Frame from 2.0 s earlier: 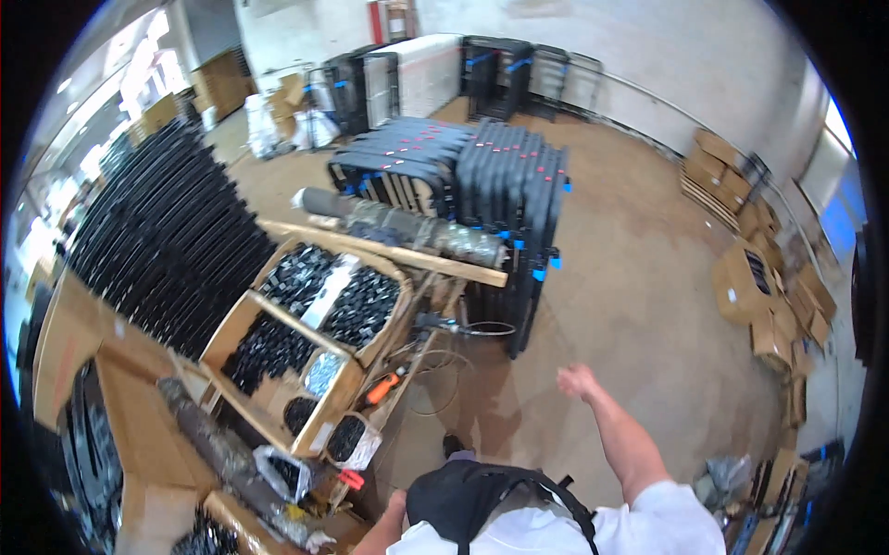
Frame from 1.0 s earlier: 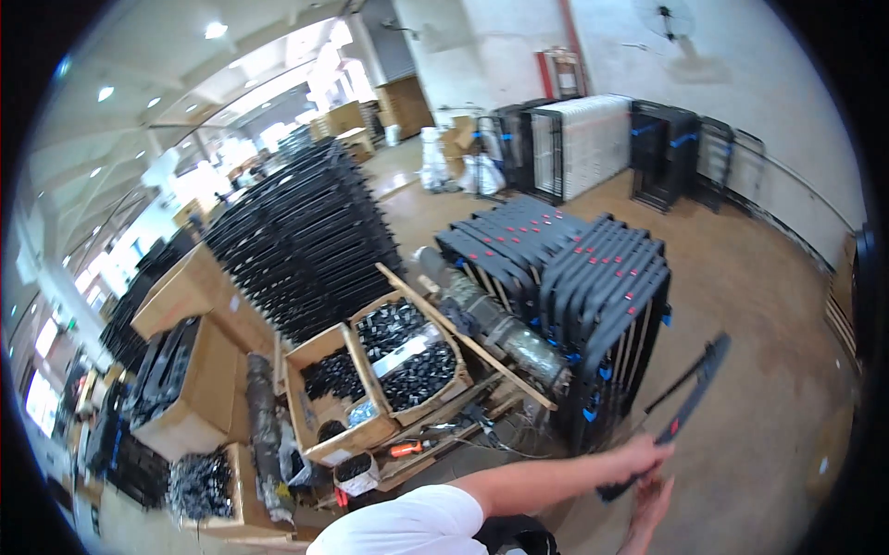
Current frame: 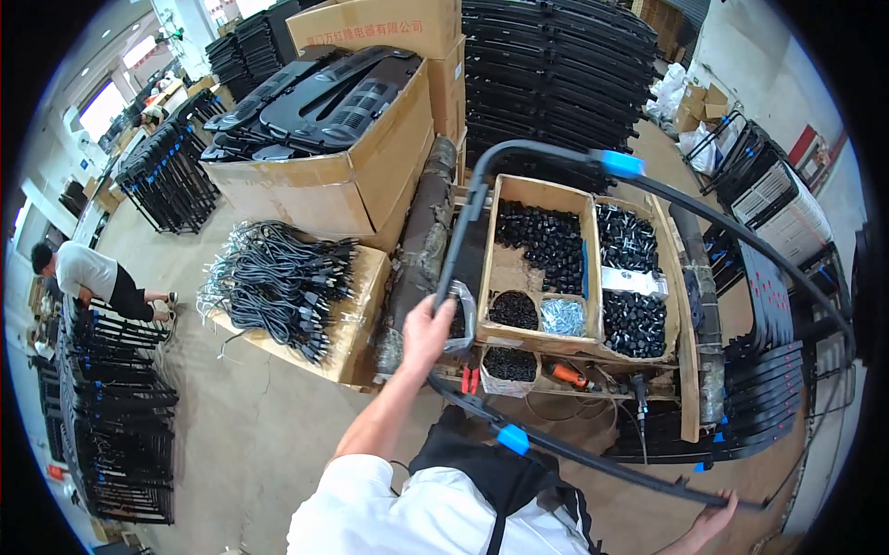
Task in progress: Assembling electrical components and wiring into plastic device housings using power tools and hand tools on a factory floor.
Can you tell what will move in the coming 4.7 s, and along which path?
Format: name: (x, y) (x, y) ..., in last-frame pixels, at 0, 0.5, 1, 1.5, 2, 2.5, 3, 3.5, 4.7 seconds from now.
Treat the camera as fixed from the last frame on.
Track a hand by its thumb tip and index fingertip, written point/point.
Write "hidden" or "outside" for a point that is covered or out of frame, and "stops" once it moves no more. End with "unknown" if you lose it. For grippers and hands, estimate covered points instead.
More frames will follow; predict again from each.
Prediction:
black metal tube frame with blue clips: (639, 326) (571, 325) (527, 324) (559, 341) stops
pneumatic drill with air hose: (639, 388) (639, 388) (637, 381) (667, 428) (763, 407) (754, 406) (746, 409) (755, 399) (735, 243)
left hand: (450, 304)/(448, 302) (386, 321)/(377, 323) (359, 319)/(339, 301) (627, 326)/(626, 323) (767, 392)/(760, 406) (753, 397)/(750, 401) (748, 402)/(743, 406) (761, 398)/(756, 402) (736, 233)/(733, 241)
right hand: (736, 494)/(732, 492) (704, 392)/(699, 396) (628, 387)/(639, 387) (649, 436)/(660, 432) (742, 413)/(736, 427) (733, 410)/(727, 427) (726, 421)/(724, 427) (735, 416)/(735, 419) (723, 254)/(725, 266)

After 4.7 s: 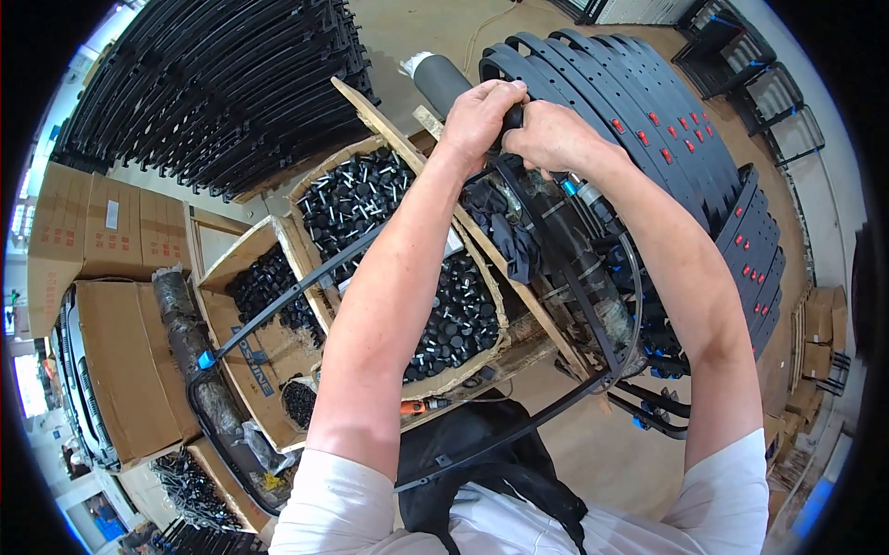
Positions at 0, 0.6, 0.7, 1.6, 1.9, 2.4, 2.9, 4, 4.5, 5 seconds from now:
pneumatic drill with air hose: (518, 122) (521, 129) (512, 125) (273, 259) (278, 265) (292, 269) (279, 268) (435, 517) (434, 506) (443, 499)
left hand: (520, 86)/(526, 101) (526, 94)/(533, 107) (520, 95)/(525, 101) (251, 233)/(266, 236) (256, 242)/(272, 241) (269, 249)/(285, 243) (254, 249)/(269, 247) (439, 515)/(445, 505) (432, 508)/(438, 497) (440, 511)/(447, 496)
right hand: (513, 144)/(533, 157) (522, 158)/(523, 164) (513, 157)/(516, 164) (285, 281)/(310, 277) (285, 290)/(314, 278) (301, 289)/(324, 287) (300, 289)/(302, 279) (440, 531)/(460, 517) (438, 518)/(454, 498) (452, 513)/(461, 489)

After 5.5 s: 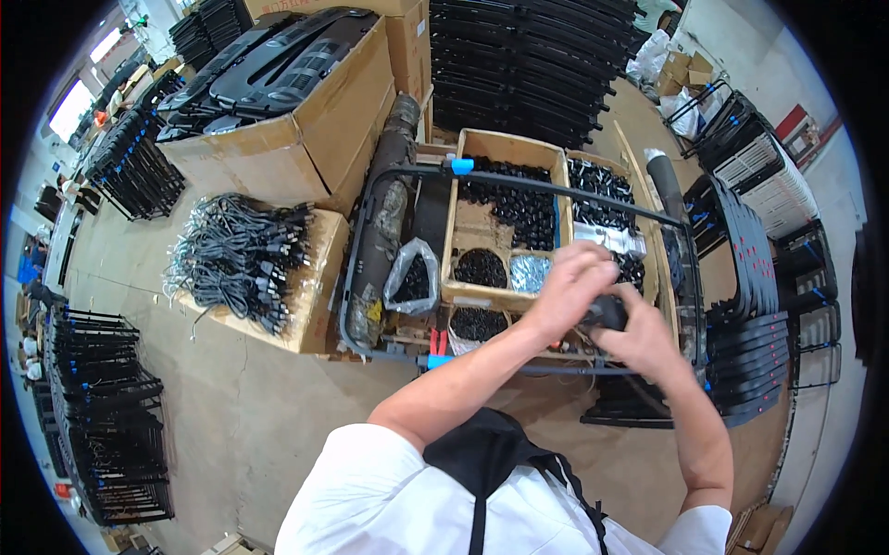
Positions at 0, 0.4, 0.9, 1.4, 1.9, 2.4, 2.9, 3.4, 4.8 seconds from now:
pneumatic drill with air hose: (606, 314) (456, 259) (452, 251) (453, 245) (449, 242) (449, 247) (463, 252) (464, 250) (459, 245)
left hand: (613, 274)/(605, 279) (452, 228)/(442, 248) (448, 221)/(439, 239) (449, 216)/(436, 231) (451, 212)/(433, 226) (454, 221)/(430, 230) (467, 229)/(443, 233) (468, 224)/(444, 231) (467, 221)/(439, 225)
right hand: (601, 331)/(609, 296) (459, 275)/(463, 238) (456, 263)/(464, 232) (456, 265)/(466, 223) (452, 258)/(458, 235) (452, 262)/(457, 240) (469, 270)/(476, 243) (470, 268)/(481, 244) (465, 262)/(469, 236)

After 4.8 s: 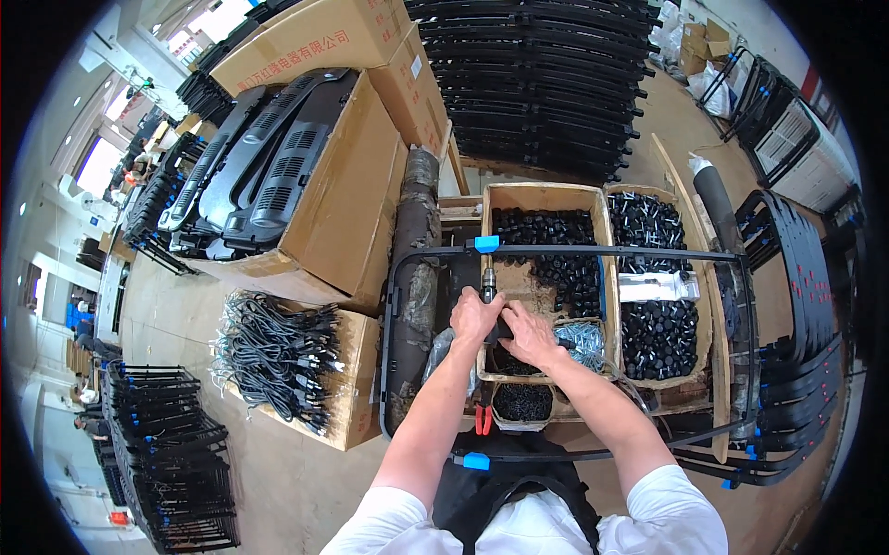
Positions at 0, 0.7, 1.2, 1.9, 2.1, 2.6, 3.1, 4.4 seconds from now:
pneumatic drill with air hose: (496, 323) (494, 355) (475, 527) (469, 510) (470, 508) (471, 503) (468, 508) (488, 507)
left hand: (502, 296)/(474, 301) (498, 323)/(469, 325) (483, 503)/(480, 500) (473, 478)/(468, 479) (474, 476)/(466, 476) (476, 469)/(466, 469) (472, 472)/(465, 471) (492, 472)/(479, 472)
right hand: (504, 343)/(505, 314) (504, 372)/(503, 343) (492, 537)/(490, 513) (478, 514)/(485, 488) (477, 513)/(486, 486) (479, 508)/(485, 486) (474, 512)/(477, 496) (492, 511)/(505, 483)

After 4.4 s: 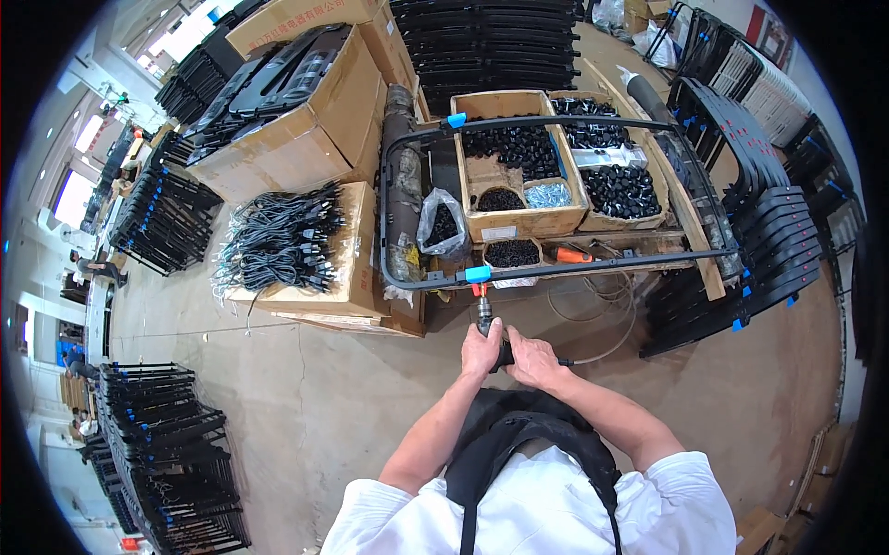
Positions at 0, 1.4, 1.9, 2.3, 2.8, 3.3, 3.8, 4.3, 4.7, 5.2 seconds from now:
pneumatic drill with air hose: (501, 350) (533, 371) (656, 263) (661, 255) (682, 213) stops
black round-headed threaded foot: hidden hidden hidden hidden (630, 163) (661, 123) stops
black round-headed threaded foot: hidden hidden hidden hidden hidden (659, 204) (719, 237) (731, 266) stops
left hand: (497, 320)/(485, 333) (530, 352)/(519, 361) (610, 215)/(608, 211) (628, 226)/(631, 214) (634, 163)/(631, 161) (664, 125)/(663, 120) (662, 128)/(669, 125) (662, 130)/(666, 128) (665, 128)/(669, 125) (668, 125)/(670, 125)
right hand: (507, 368)/(513, 331) (546, 391)/(545, 360) (652, 283)/(664, 264) (662, 287)/(663, 270) (635, 224)/(633, 224) (664, 210)/(657, 203) (719, 243)/(716, 233) (729, 271)/(731, 262) (723, 263)/(728, 261) (722, 259)/(730, 264)

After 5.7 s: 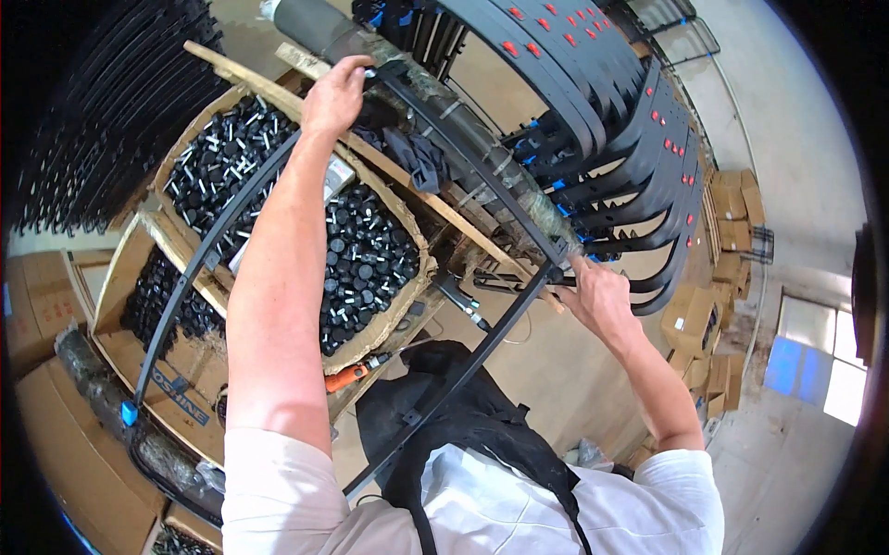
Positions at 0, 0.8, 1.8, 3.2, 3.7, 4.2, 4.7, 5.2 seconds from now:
black round-headed threaded foot: (568, 279) (552, 274) (550, 273) hidden hidden hidden hidden hidden
black knob bolt: hidden hidden hidden hidden (270, 416) (318, 434) (314, 475) (374, 457)
black knob bolt: hidden hidden hidden hidden hidden (187, 268) (179, 264) (164, 232)
left hand: (371, 69)/(373, 58) (372, 78)/(363, 55) (387, 77)/(351, 51) (197, 170)/(194, 174) (277, 416)/(268, 398) (327, 444)/(313, 424) (321, 481)/(308, 463) (381, 467)/(367, 447)
right hand: (562, 299)/(580, 288) (549, 280)/(564, 271) (549, 279)/(564, 274) (301, 150)/(304, 142) (252, 161)/(252, 144) (195, 260)/(184, 258) (169, 271)/(181, 246) (165, 254)/(171, 228)

